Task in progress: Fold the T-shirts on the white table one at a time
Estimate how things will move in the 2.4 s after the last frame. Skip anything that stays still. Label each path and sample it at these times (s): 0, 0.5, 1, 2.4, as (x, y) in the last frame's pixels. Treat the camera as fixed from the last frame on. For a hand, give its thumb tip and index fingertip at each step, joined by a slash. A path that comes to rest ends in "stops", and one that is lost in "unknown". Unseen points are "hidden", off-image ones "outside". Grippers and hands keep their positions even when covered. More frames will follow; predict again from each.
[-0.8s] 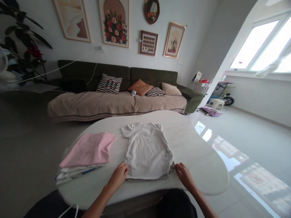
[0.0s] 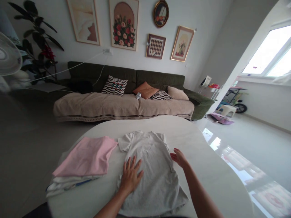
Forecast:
right hand: (173, 148)/(172, 149) (161, 140)/(160, 137) unknown

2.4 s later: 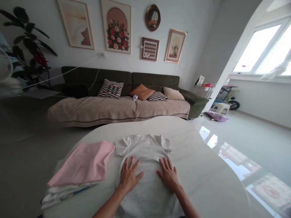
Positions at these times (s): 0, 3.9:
light gray T-shirt with blue print: (146, 171) (154, 172)
left hand: (142, 172)/(139, 159) (138, 148)/(138, 142)

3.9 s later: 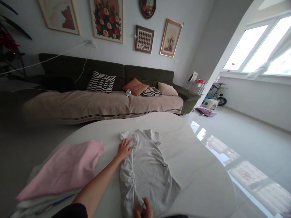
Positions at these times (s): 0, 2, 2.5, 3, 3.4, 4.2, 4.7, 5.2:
light gray T-shirt with blue print: (148, 171) (146, 169) (145, 169) (145, 171) (143, 174) (141, 176) (141, 178) (141, 174)
left hand: (131, 147)/(132, 141) (134, 137)/(135, 138) (134, 141)/(132, 135) (141, 156)/(140, 147) (127, 217)/(132, 199) outside outside outside/(138, 205)

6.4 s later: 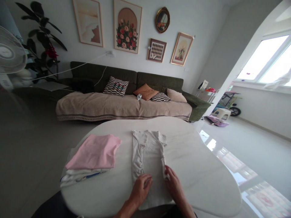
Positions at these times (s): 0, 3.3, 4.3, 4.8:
light gray T-shirt with blue print: (150, 165) (147, 161) (147, 165) (144, 184)
left hand: (152, 181)/(154, 178) (156, 188)/(159, 185) (132, 216)/(145, 192) outside/(132, 217)
right hand: (168, 181)/(164, 173) (150, 143)/(152, 138) (169, 204)/(159, 188) outside

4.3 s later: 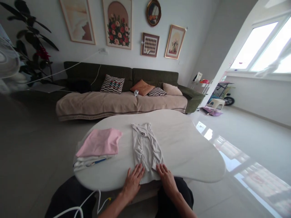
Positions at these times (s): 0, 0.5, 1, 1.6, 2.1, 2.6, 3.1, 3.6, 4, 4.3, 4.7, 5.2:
light gray T-shirt with blue print: (146, 149) (144, 160) (143, 149) (142, 148) (142, 153) (142, 160) (143, 158) (139, 152) (152, 155) (154, 155) (155, 151) (154, 154)
left hand: (136, 186)/(145, 169) (135, 186)/(136, 186) (135, 136)/(135, 137) (139, 141)/(138, 135) (136, 146)/(135, 140) (134, 168)/(131, 158) unknown
right hand: (165, 176)/(158, 166) (169, 187)/(162, 189) (149, 137)/(151, 139) (145, 141)/(146, 135) (138, 146)/(140, 141) (141, 164)/(145, 153) (137, 181)/(135, 168) (145, 144)/(140, 143) (167, 159)/(167, 157) (169, 159)/(169, 158) (167, 158)/(167, 156) unknown

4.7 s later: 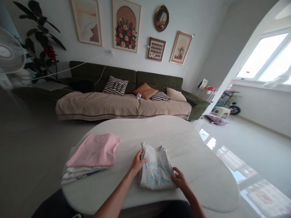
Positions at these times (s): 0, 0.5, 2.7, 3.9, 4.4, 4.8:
light gray T-shirt with blue print: (156, 168) (155, 170) (185, 138) stops
pink T-shirt: (95, 150) (95, 150) (95, 150) (151, 172) (151, 171) (157, 189)
left hand: (146, 161)/(144, 154) (143, 151)/(140, 146) (132, 180)/(135, 168) (132, 169)/(134, 167) (152, 170)/(160, 167) (120, 185)/(121, 186)

